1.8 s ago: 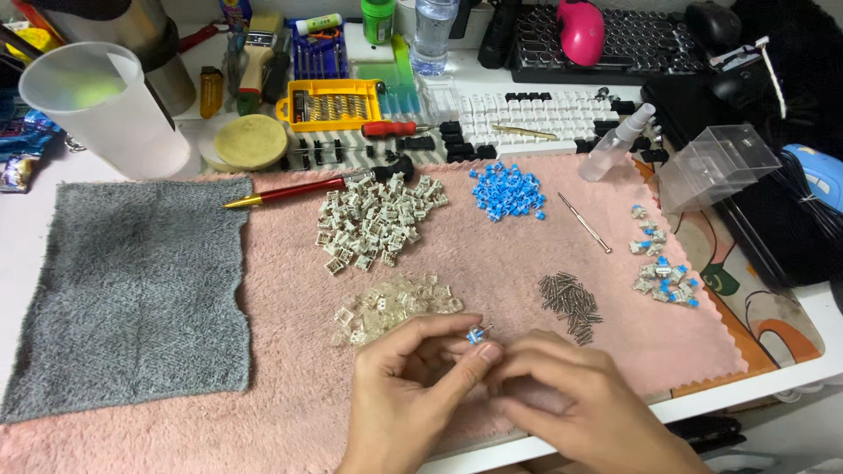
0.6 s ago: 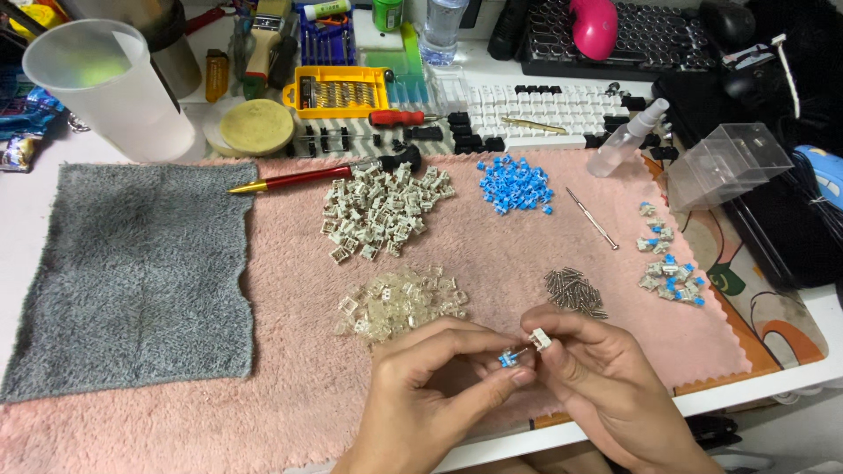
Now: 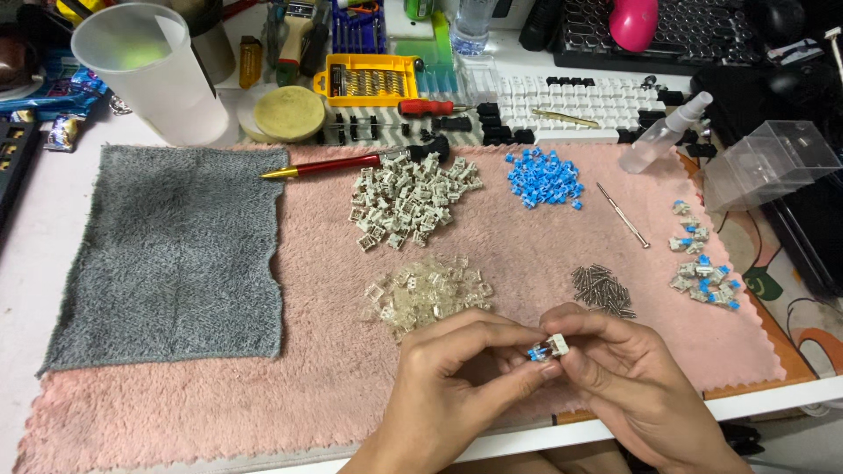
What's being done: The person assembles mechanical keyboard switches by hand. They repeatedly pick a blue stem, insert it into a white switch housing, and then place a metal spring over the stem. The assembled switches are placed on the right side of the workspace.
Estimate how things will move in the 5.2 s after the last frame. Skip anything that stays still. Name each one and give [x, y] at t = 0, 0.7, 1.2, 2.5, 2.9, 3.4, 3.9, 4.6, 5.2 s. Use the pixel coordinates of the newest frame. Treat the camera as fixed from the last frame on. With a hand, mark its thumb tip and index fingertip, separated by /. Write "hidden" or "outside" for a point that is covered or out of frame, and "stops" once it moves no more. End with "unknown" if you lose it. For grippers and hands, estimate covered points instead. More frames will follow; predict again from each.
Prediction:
blue stem in clear top housing: [537, 353] [538, 358] [544, 373] [547, 389] [554, 400] [562, 408] [572, 432] [580, 428] [569, 448]
white switch bottom housing: [558, 345] [553, 355] [561, 366] [563, 387] [569, 398] [582, 409] [594, 433] [595, 430] [588, 451]
left hand: [553, 372]/[546, 345] [551, 371]/[561, 338] [566, 388]/[588, 361] [576, 405]/[584, 388] [588, 422]/[594, 403] [602, 438]/[592, 406] [604, 457]/[614, 428] [581, 432]/[609, 415] outside/[610, 446]
right hand: [569, 361]/[551, 331] [557, 370]/[548, 344] [543, 374]/[548, 353] [552, 391]/[556, 375] [556, 401]/[572, 386] [576, 413]/[579, 401] [585, 438]/[592, 427] [599, 442]/[605, 420] [581, 455]/[591, 444]

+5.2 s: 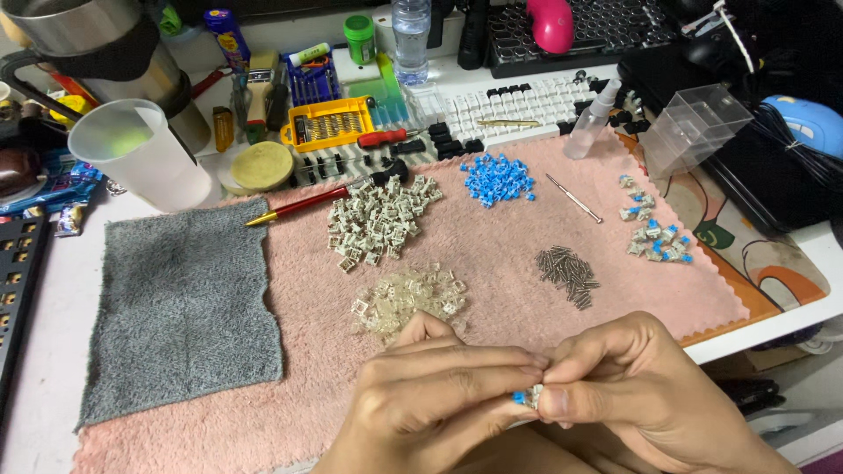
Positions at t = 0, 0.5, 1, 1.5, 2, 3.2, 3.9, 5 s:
blue stem in clear top housing: [522, 398] [520, 371] [532, 346] [539, 350] [546, 353] [536, 346] [529, 348] [640, 212]
white switch bottom housing: [537, 396] [532, 379] [534, 363] [536, 365] [534, 360] [531, 358] [515, 348] hidden
left hand: [533, 412]/[540, 383] [515, 398]/[532, 359] [514, 379]/[508, 362] [505, 369]/[513, 357] [524, 380]/[515, 356] [518, 376]/[523, 347] [532, 374]/[518, 340] [503, 335]/[507, 316]
right hand: [544, 407]/[549, 395] [547, 380]/[558, 355] [556, 360]/[536, 332] [564, 375]/[539, 342] [552, 372]/[546, 344] [551, 361]/[533, 350] [552, 362]/[545, 343] [628, 224]/[631, 209]

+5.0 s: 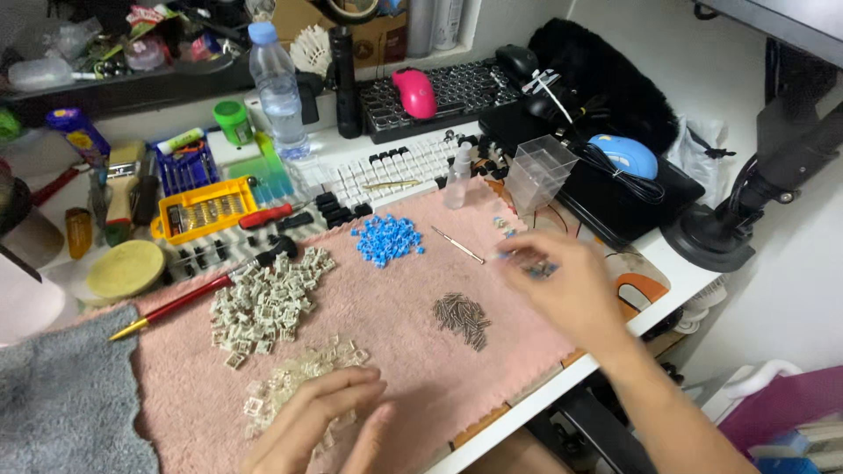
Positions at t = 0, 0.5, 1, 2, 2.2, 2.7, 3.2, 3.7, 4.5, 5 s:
white switch bottom housing: hidden hidden hidden [328, 298] [364, 325] [419, 380] stops
clear switch top housing: hidden hidden hidden hidden hidden hidden [360, 363] [381, 396] [354, 392] [371, 414]
blue switch stem: hidden hidden hidden hidden hidden hidden hidden hidden [418, 251] [421, 271]
left hand: [391, 408]/[394, 386] [354, 393]/[352, 370] [269, 403]/[292, 354] [242, 404]/[261, 365] [259, 403]/[272, 370] [334, 416]/[318, 378] [324, 404]/[314, 375] [364, 424]/[377, 386] [363, 401]/[363, 378] [376, 427]/[379, 403]
right hand: [496, 268]/[496, 254] [531, 240]/[523, 229] [429, 291]/[415, 285] [334, 305]/[332, 304] [372, 337]/[368, 333] [420, 403]/[414, 381] [362, 367]/[351, 352] [385, 410]/[370, 404] [416, 258]/[420, 253] [426, 281]/[419, 271]

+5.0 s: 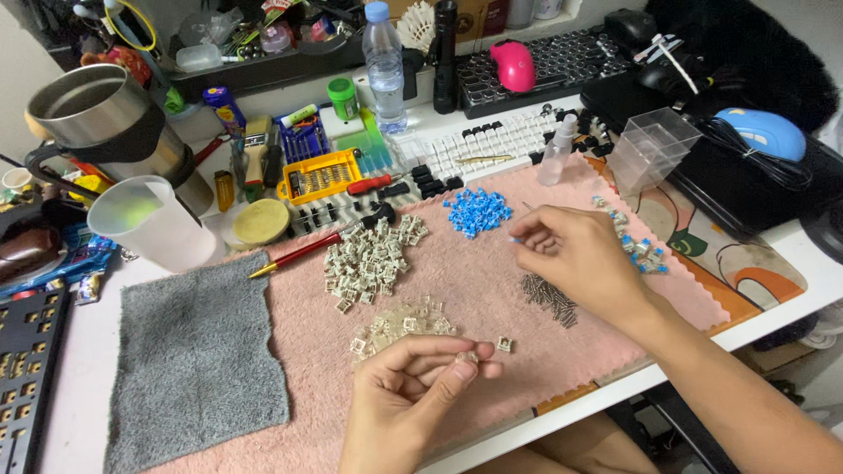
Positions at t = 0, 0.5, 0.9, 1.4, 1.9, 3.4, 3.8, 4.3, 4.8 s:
clear switch top housing: [466, 359] [482, 353] [494, 358] [486, 350] [488, 362] [491, 358] [478, 363] [500, 384] [501, 386]
blue switch stem: [515, 240] [511, 356] [500, 352] [501, 349] [493, 360] hidden [478, 363] [502, 384] [504, 386]
left hand: [471, 371]/[474, 351] [482, 368]/[489, 349] [496, 379]/[501, 350] [488, 373]/[491, 337] [487, 359]/[483, 350] [494, 356]/[488, 348] [474, 371]/[480, 355] [494, 394]/[505, 375] [497, 396]/[506, 375]
right hand: [519, 250]/[512, 240] [521, 367]/[511, 353] [517, 354]/[506, 346] [516, 350]/[506, 341] [508, 369]/[495, 359] [507, 372]/[501, 366] [550, 325]/[536, 327] [575, 289]/[564, 279] [577, 286]/[578, 285]

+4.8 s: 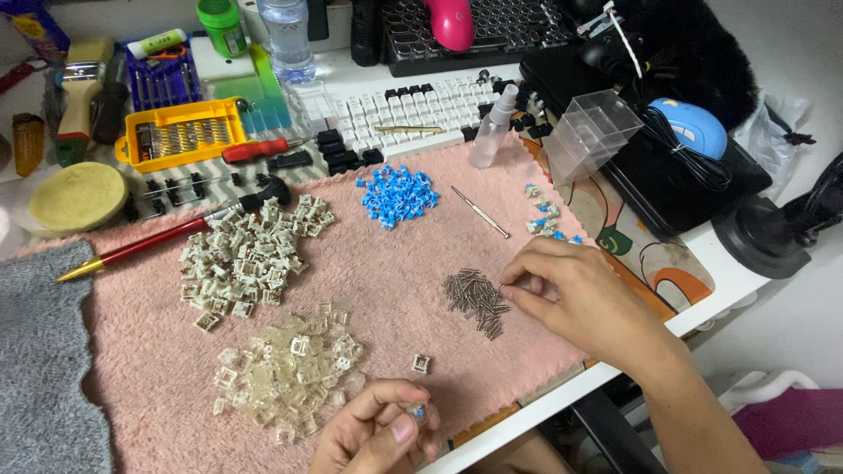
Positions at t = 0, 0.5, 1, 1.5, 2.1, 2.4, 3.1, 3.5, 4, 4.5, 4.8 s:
white switch bottom housing: [420, 363] [420, 363] [420, 363] [420, 363] [420, 363] [420, 363] [420, 363] [420, 363] [420, 359] [419, 355] [460, 351]
clear switch top housing: [415, 412] [417, 401] [362, 374] [364, 379] [363, 370] [359, 371] [379, 391] [404, 392] [405, 390] [363, 371] [388, 388]
blue switch stem: [418, 412] [420, 401] [362, 374] [364, 379] [363, 370] [359, 371] [379, 391] [404, 392] [405, 390] [363, 371] [387, 388]
small metal spring: [499, 291] [506, 299] [401, 402] [390, 409] [387, 406] [387, 404] [380, 430] [406, 415] [409, 396] [373, 365] [401, 379]
left hand: [409, 427]/[421, 398] [414, 414]/[426, 388] [367, 399]/[368, 361] [369, 404]/[367, 363] [365, 393]/[369, 358] [357, 388]/[368, 355] [384, 410]/[387, 375] [409, 415]/[405, 377] [408, 413]/[405, 367] [369, 398]/[370, 357] [397, 411]/[392, 373]
right hand: [506, 292]/[506, 291] [512, 302]/[515, 304] [419, 421]/[421, 410] [397, 428]/[405, 426] [420, 386]/[419, 384] [484, 303]/[483, 295] [390, 451]/[386, 429] [419, 420]/[426, 400] [415, 407]/[410, 380] [412, 380]/[393, 352] [444, 381]/[432, 349]

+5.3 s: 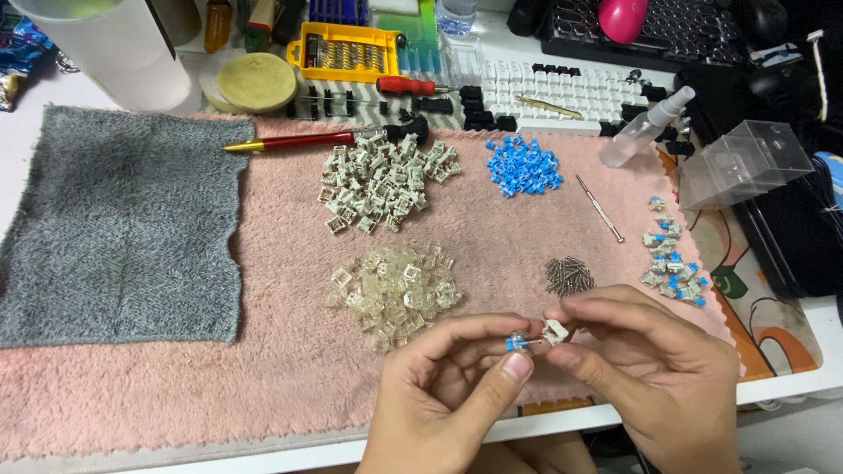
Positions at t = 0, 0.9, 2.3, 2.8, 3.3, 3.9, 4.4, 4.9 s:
white switch bottom housing: [555, 332] [557, 343] [549, 352] [545, 374] [533, 367] [503, 344] [507, 350] hidden
clear switch top housing: [515, 344] [533, 355] [534, 355] [535, 377] [527, 370] [499, 346] [507, 352] hidden
blue switch stem: [514, 344] [529, 356] [527, 357] [529, 377] [521, 371] [494, 346] [502, 351] [507, 383]
left hand: [525, 369]/[524, 328] [541, 374]/[543, 339] [534, 376]/[531, 348] [531, 396]/[541, 362] [528, 383]/[537, 351] [536, 372]/[521, 336] [540, 371]/[529, 341] [538, 411]/[539, 381]
right hand: [555, 357]/[567, 311] [556, 359]/[563, 341] [559, 367]/[558, 348] [559, 388]/[558, 382] [549, 388]/[544, 382] [510, 354]/[486, 329] [508, 350]/[485, 352] [519, 377]/[498, 389]

